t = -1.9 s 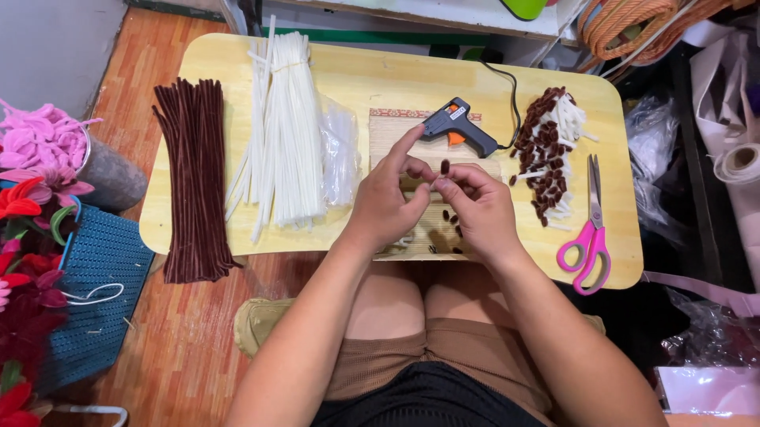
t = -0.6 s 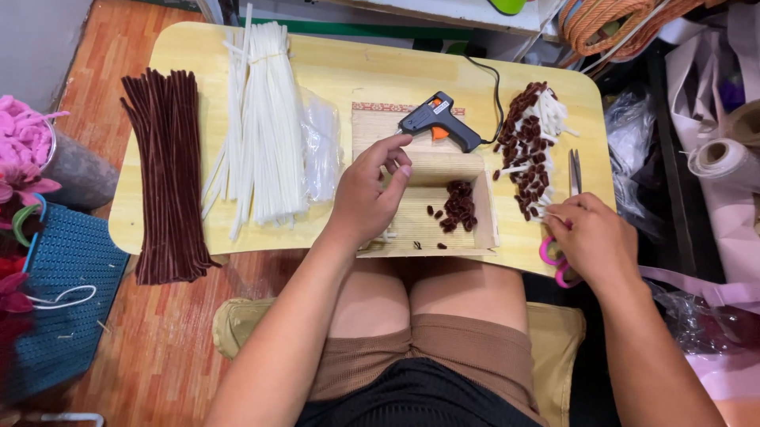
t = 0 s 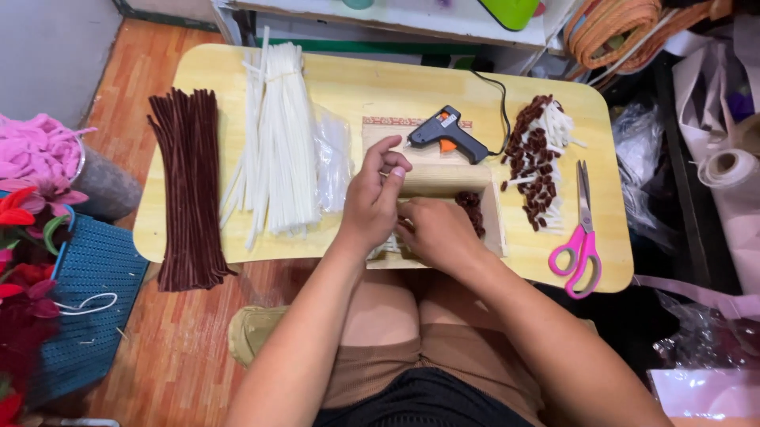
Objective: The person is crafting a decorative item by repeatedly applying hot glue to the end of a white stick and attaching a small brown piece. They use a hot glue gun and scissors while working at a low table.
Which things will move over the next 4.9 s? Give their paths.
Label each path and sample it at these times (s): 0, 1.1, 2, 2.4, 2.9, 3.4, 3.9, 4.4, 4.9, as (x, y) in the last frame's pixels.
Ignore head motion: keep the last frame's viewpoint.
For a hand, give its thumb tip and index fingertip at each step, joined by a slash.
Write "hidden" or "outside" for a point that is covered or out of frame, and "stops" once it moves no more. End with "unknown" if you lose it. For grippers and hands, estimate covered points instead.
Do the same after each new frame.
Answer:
dark grey hot glue gun with orange trigger: (448, 130) (448, 130) (448, 130) (445, 129) (471, 140) (469, 143) (469, 141) (463, 136) (436, 128)
short white stick: hidden (430, 188) (413, 170) (398, 155) (402, 160) (405, 162) (406, 162) (405, 165) (408, 170)
left hand: (396, 170)/(400, 141) (419, 186)/(422, 178) (418, 174)/(417, 175) (394, 164)/(398, 158) (395, 167)/(400, 162) (397, 168)/(403, 163) (399, 170)/(404, 165) (400, 171)/(407, 166) (404, 175)/(408, 171)
right hand: (399, 227)/(402, 220) (444, 197)/(435, 188) (446, 167)/(441, 158) (454, 155)/(464, 131) (453, 158)/(477, 147) (455, 162)/(480, 145) (458, 162)/(481, 143) (451, 157)/(476, 139) (438, 158)/(457, 127)

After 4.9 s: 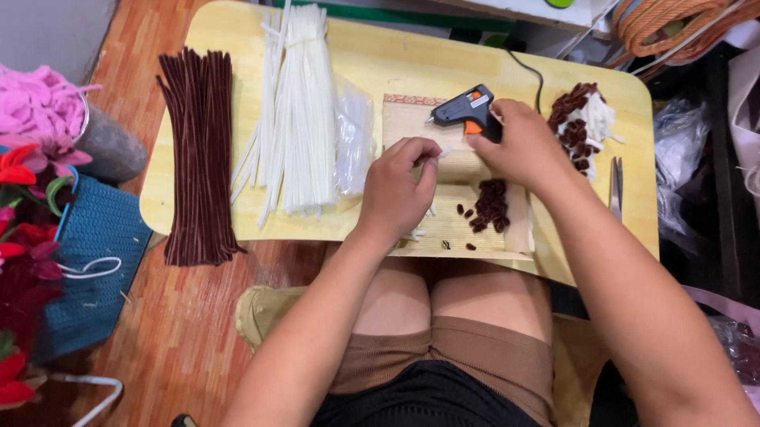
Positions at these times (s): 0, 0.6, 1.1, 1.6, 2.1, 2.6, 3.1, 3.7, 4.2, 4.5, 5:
short white stick: (438, 155) (441, 156) (449, 163) (449, 165) (453, 167) (452, 167) (451, 167) (450, 168) (450, 168) (450, 168) (446, 155)
small brown fuzzy piece: hidden hidden (490, 167) (464, 166) (464, 164) (462, 163) (460, 163) (460, 164) (460, 164) (461, 165) (456, 148)
left hand: (433, 160)/(438, 156) (433, 163)/(439, 158) (440, 165)/(449, 161) (439, 166)/(450, 163) (440, 167)/(451, 165) (441, 167)/(451, 166) (440, 168)/(449, 166) (439, 167)/(449, 167) (441, 167)/(449, 167) (440, 166)/(448, 166) (439, 160)/(445, 154)
right hand: (469, 143)/(492, 111) (487, 211)/(494, 211) (497, 173)/(495, 161) (470, 164)/(472, 156) (468, 162)/(470, 153) (465, 161)/(467, 150) (464, 159)/(467, 148) (458, 159)/(451, 157) (462, 162)/(455, 167) (462, 162)/(454, 168) (471, 163)/(477, 142)

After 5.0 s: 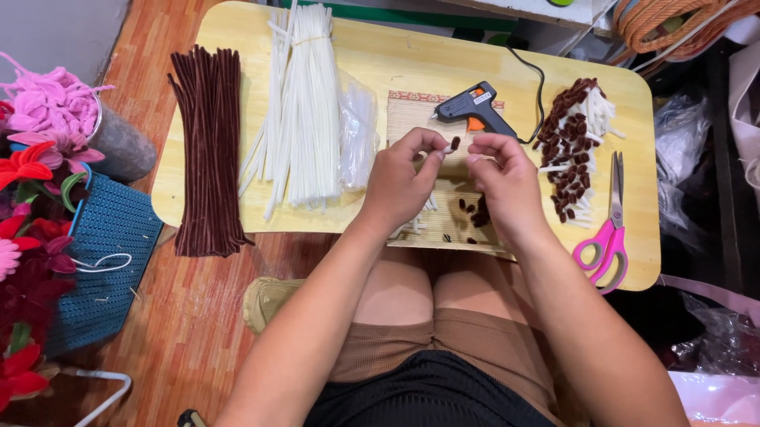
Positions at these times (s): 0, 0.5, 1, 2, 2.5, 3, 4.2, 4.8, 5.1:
dark grey hot glue gun with orange trigger: (475, 107) (475, 107) (475, 107) (475, 107) (475, 107) (475, 107) (519, 102) (515, 128) (515, 127)
short white stick: (445, 151) (460, 159) (634, 196) hidden hidden hidden hidden hidden hidden
small brown fuzzy piece: (455, 144) (466, 145) (637, 180) hidden hidden hidden hidden hidden hidden
short white stick: hidden hidden hidden hidden (429, 190) (445, 189) (435, 127) (445, 135) (446, 137)
left hand: (439, 156)/(445, 149) (462, 161)/(461, 131) (460, 180)/(466, 182) (457, 172)/(462, 138) (421, 177)/(426, 181) (442, 181)/(445, 179) (432, 136)/(433, 128) (438, 144)/(441, 138) (439, 145)/(444, 141)
right hand: (470, 158)/(476, 139) (456, 167)/(472, 155) (637, 203)/(640, 196) (453, 205)/(455, 202) (437, 202)/(437, 208) (451, 199)/(445, 199) (496, 138)/(513, 114) (494, 147)/(516, 127) (495, 144)/(513, 121)

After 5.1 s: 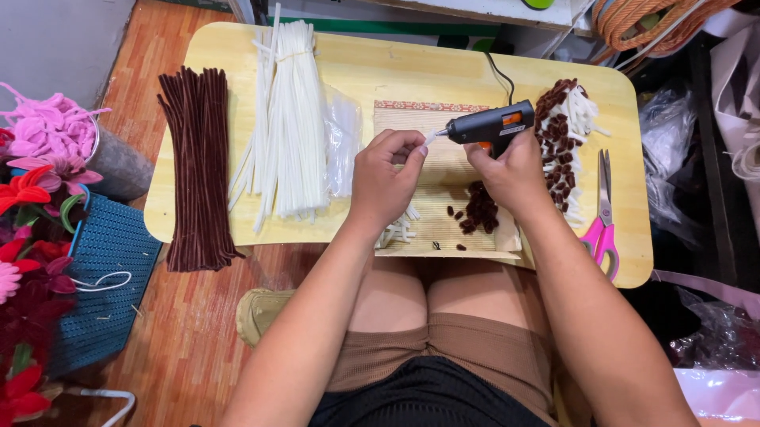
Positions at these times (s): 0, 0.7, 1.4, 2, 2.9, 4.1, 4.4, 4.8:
dark grey hot glue gun with orange trigger: (495, 127) (495, 126) (462, 111) stops
short white stick: (427, 140) (427, 141) (437, 144) (433, 146) (442, 147) (442, 153) (444, 158) (444, 161)
left hand: (421, 148)/(425, 145) (421, 149)/(426, 145) (429, 154)/(433, 150) (427, 156)/(431, 152) (431, 155)/(438, 148) (433, 159)/(442, 155) (433, 160)/(443, 159) (433, 162)/(445, 163)
right hand: (478, 145)/(495, 121) (475, 146)/(490, 121) (452, 139)/(483, 116) (458, 218)/(457, 212) (465, 152)/(468, 143) (455, 151)/(458, 152) (457, 155)/(458, 155) (459, 161)/(460, 159)

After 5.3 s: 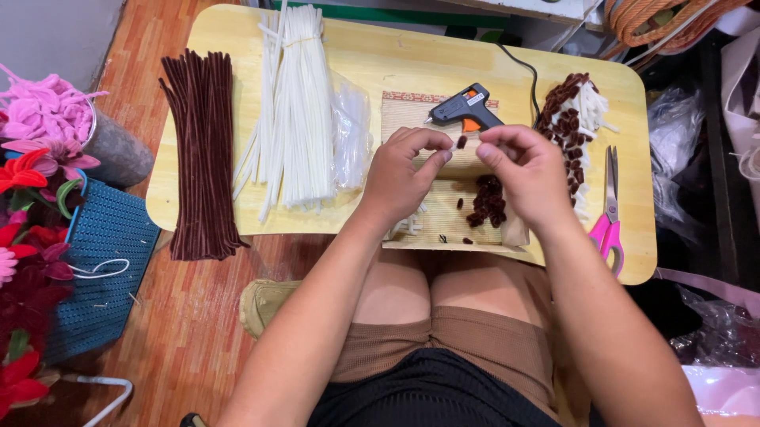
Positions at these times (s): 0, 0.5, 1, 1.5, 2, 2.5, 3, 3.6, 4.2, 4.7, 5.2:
dark grey hot glue gun with orange trigger: (469, 108) (469, 108) (469, 108) (469, 108) (469, 108) (469, 108) (469, 108) (469, 108) (492, 94) (502, 118) (500, 120)
short white stick: (452, 149) (478, 152) (591, 199) (582, 207) hidden hidden hidden hidden hidden hidden hidden
small brown fuzzy piece: (462, 142) (483, 138) hidden hidden hidden hidden hidden hidden hidden hidden hidden
short white stick: hidden hidden hidden hidden hidden (413, 188) (428, 188) (436, 154) (428, 125) (436, 133) (437, 138)
left hand: (446, 152)/(452, 146) (478, 160)/(474, 146) (443, 151)/(447, 146) (431, 141)/(432, 124) (445, 156)/(445, 104) (406, 174)/(411, 172) (420, 176)/(418, 180) (430, 166)/(435, 149) (422, 134)/(424, 128) (429, 142)/(429, 139) (432, 146)/(432, 143)
right hand: (480, 149)/(485, 133) (470, 160)/(492, 146) (611, 209)/(605, 202) (592, 215)/(590, 208) (472, 202)/(473, 197) (421, 194)/(417, 189) (432, 192)/(429, 189) (447, 153)/(447, 146) (490, 123)/(506, 102) (479, 138)/(507, 119) (482, 141)/(509, 122)

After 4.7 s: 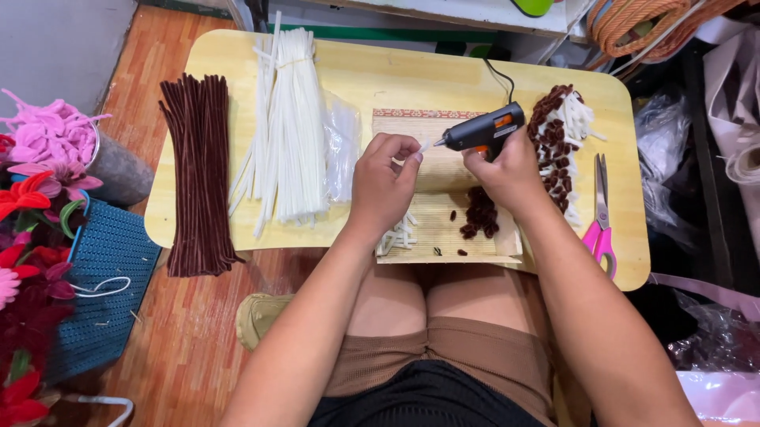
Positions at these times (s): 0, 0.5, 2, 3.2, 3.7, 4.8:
dark grey hot glue gun with orange trigger: (489, 130) (488, 133) (460, 121) stops
short white stick: (425, 147) (426, 152) (429, 157) (432, 158) (435, 166) (438, 173)
small brown fuzzy piece: hidden hidden hidden (466, 187) (456, 166) (448, 170)
left hand: (418, 156)/(418, 153) (421, 160)/(421, 157) (423, 162)/(428, 160) (424, 164)/(428, 162) (428, 167)/(436, 161) (431, 172)/(440, 172)
right hand: (468, 151)/(495, 132) (472, 154)/(497, 134) (470, 146)/(483, 126) (467, 194)/(467, 179) (460, 168)/(489, 141) (453, 172)/(482, 140)

